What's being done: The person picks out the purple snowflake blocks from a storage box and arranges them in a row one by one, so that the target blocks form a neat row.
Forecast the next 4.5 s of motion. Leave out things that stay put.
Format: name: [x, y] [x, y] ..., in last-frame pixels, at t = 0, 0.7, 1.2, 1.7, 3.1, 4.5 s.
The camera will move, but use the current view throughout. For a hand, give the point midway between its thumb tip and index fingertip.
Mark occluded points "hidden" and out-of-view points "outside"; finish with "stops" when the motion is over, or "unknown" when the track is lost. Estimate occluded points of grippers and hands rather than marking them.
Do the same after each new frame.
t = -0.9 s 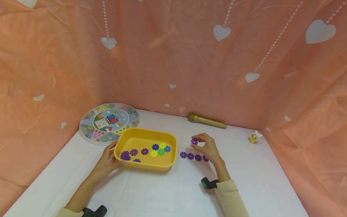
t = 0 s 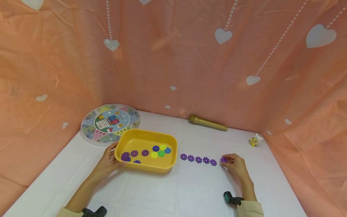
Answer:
right hand: [220, 160] [217, 163] [217, 157] [191, 137] [130, 149] [130, 157]

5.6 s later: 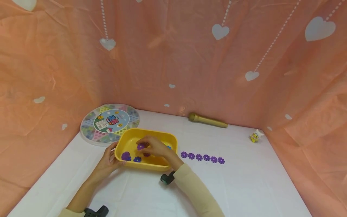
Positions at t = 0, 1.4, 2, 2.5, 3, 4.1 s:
purple snowflake block: [140, 147] [216, 146] [230, 158] [228, 161] hidden [228, 162]
right hand: [136, 148] [212, 145] [226, 158] [225, 160] [211, 147] [126, 144]

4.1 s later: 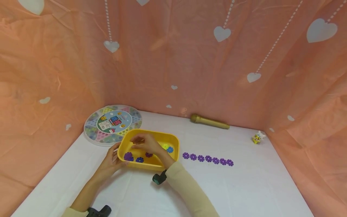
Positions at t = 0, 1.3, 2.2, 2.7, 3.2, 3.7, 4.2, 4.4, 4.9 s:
purple snowflake block: [128, 156] [132, 148] [205, 139] [240, 157] [238, 162] stops
right hand: [129, 144] [127, 151] [201, 139] [235, 156] [234, 162] [232, 151] [181, 132] [166, 133] [152, 138]

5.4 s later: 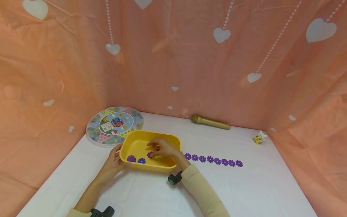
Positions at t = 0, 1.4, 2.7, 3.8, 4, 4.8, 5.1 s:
purple snowflake block: [150, 155] [154, 148] [248, 160] [247, 164] stops
right hand: [146, 151] [150, 150] [244, 159] [213, 137] [195, 133] [160, 133] [150, 133]

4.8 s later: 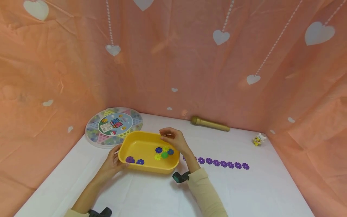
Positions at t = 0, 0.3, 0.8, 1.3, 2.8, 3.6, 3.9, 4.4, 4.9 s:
purple snowflake block: [130, 160] [130, 160] [130, 160] [130, 160] [132, 160] [149, 140] [166, 140] [196, 146] [214, 148]
right hand: [159, 134] [149, 134] [138, 140] [130, 150] [124, 164] [147, 141] [164, 141] [193, 147] [212, 149]

